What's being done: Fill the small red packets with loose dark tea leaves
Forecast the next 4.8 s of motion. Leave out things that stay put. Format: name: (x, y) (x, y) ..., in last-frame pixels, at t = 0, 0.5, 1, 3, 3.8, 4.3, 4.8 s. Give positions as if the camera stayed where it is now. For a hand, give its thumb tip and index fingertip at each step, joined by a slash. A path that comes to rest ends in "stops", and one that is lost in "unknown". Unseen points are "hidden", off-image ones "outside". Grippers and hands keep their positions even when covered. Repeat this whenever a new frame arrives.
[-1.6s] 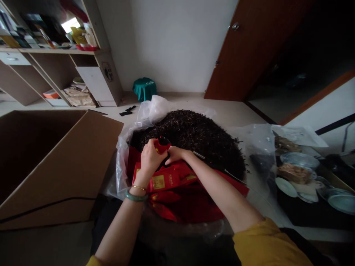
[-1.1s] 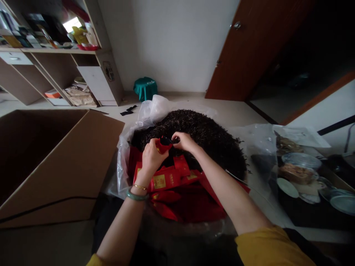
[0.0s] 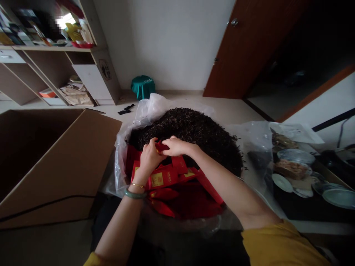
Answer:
small red tea packet: (161, 149) (162, 150) (164, 147) (165, 151) (171, 160) (172, 159) (173, 155)
left hand: (163, 154)/(158, 140) (168, 155)/(163, 151) (173, 152)/(169, 147) (175, 156)/(168, 149) (170, 155)/(167, 157) (169, 150)/(167, 154) (171, 153)/(169, 155)
right hand: (162, 153)/(162, 151) (168, 150)/(162, 152) (173, 140)/(168, 140) (162, 160)/(164, 155) (173, 160)/(171, 155) (172, 157)/(174, 154) (178, 149)/(182, 150)

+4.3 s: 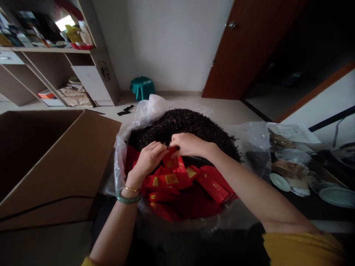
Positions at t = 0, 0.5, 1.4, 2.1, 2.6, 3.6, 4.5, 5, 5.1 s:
small red tea packet: (171, 160) (171, 156) (170, 156) (167, 154) (164, 155) (169, 156) (172, 161) (174, 160) (175, 162)
left hand: (167, 150)/(166, 154) (169, 154)/(168, 155) (171, 154)/(171, 150) (165, 144)/(163, 144) (166, 145)/(165, 145) (167, 145)/(168, 143) (170, 148)/(170, 147) (183, 158)/(181, 156) (185, 160)/(182, 161)
right hand: (171, 157)/(173, 154) (177, 149)/(180, 150) (174, 152)/(175, 153) (168, 146)/(170, 140) (168, 146)/(171, 144) (168, 146)/(170, 148) (170, 150)/(173, 151) (175, 153)/(176, 153) (176, 154)/(176, 153)

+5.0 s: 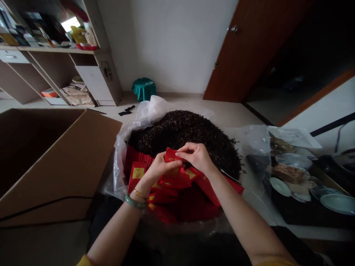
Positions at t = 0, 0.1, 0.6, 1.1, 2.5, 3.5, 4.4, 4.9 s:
small red tea packet: (173, 162) (174, 163) (176, 172) (175, 164) (180, 172) (181, 170) (181, 171) (165, 154)
black handheld heat sealer with white strip: hidden hidden hidden (195, 157) (187, 161) (190, 157) (195, 154) (195, 154)
left hand: (182, 160)/(180, 158) (184, 162)/(181, 163) (188, 168)/(182, 172) (186, 162)/(183, 165) (190, 169)/(186, 170) (191, 169)/(184, 171) (186, 161)/(184, 163) (161, 142)/(165, 144)
right hand: (175, 154)/(176, 154) (175, 155)/(176, 154) (174, 155)/(173, 157) (200, 163)/(199, 154) (190, 166)/(185, 160) (191, 163)/(187, 156) (185, 161)/(186, 161) (192, 158)/(186, 150)

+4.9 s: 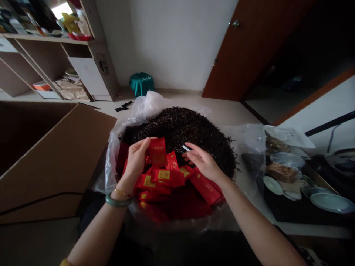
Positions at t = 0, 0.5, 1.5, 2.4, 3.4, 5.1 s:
small red tea packet: (158, 152) (154, 167) hidden hidden hidden hidden
small red tea packet: (207, 185) (205, 185) (203, 178) (173, 151) (169, 158) (157, 145)
left hand: (153, 139)/(158, 141) (163, 157)/(162, 162) (168, 157)/(170, 155) (173, 154)/(176, 157) (166, 148)/(169, 156) (158, 150)/(157, 140)
right hand: (185, 156)/(180, 148) (204, 181)/(204, 172) (214, 183)/(209, 184) (184, 142)/(186, 139) (170, 164)/(165, 157) (178, 128)/(172, 133)

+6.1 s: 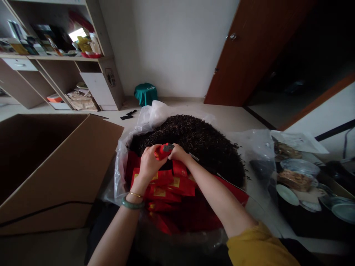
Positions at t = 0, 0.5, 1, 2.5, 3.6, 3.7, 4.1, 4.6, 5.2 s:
small red tea packet: (163, 151) (165, 150) (162, 151) (163, 153) (164, 154) (166, 154) (172, 148) (175, 152) (170, 153)
left hand: (165, 156)/(162, 147) (167, 156)/(162, 146) (168, 156)/(161, 146) (166, 157)/(163, 145) (164, 157)/(162, 145) (170, 159)/(163, 144) (172, 161)/(168, 151) (171, 161)/(169, 145) (170, 160)/(166, 146)
right hand: (170, 158)/(166, 152) (171, 133)/(173, 128) (167, 146)/(162, 136) unknown

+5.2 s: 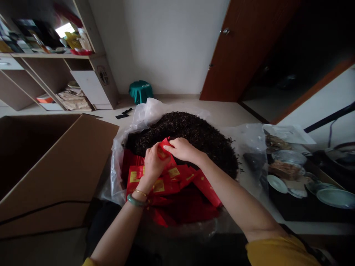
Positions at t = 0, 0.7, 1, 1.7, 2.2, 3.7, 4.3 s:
small red tea packet: (165, 149) (161, 152) (159, 151) (157, 147) (155, 147) (174, 155) (169, 160)
left hand: (166, 156)/(161, 143) (167, 155)/(162, 142) (164, 151)/(156, 140) (162, 150)/(155, 140) (161, 147)/(154, 143) (180, 175)/(175, 173) (176, 161)/(174, 157)

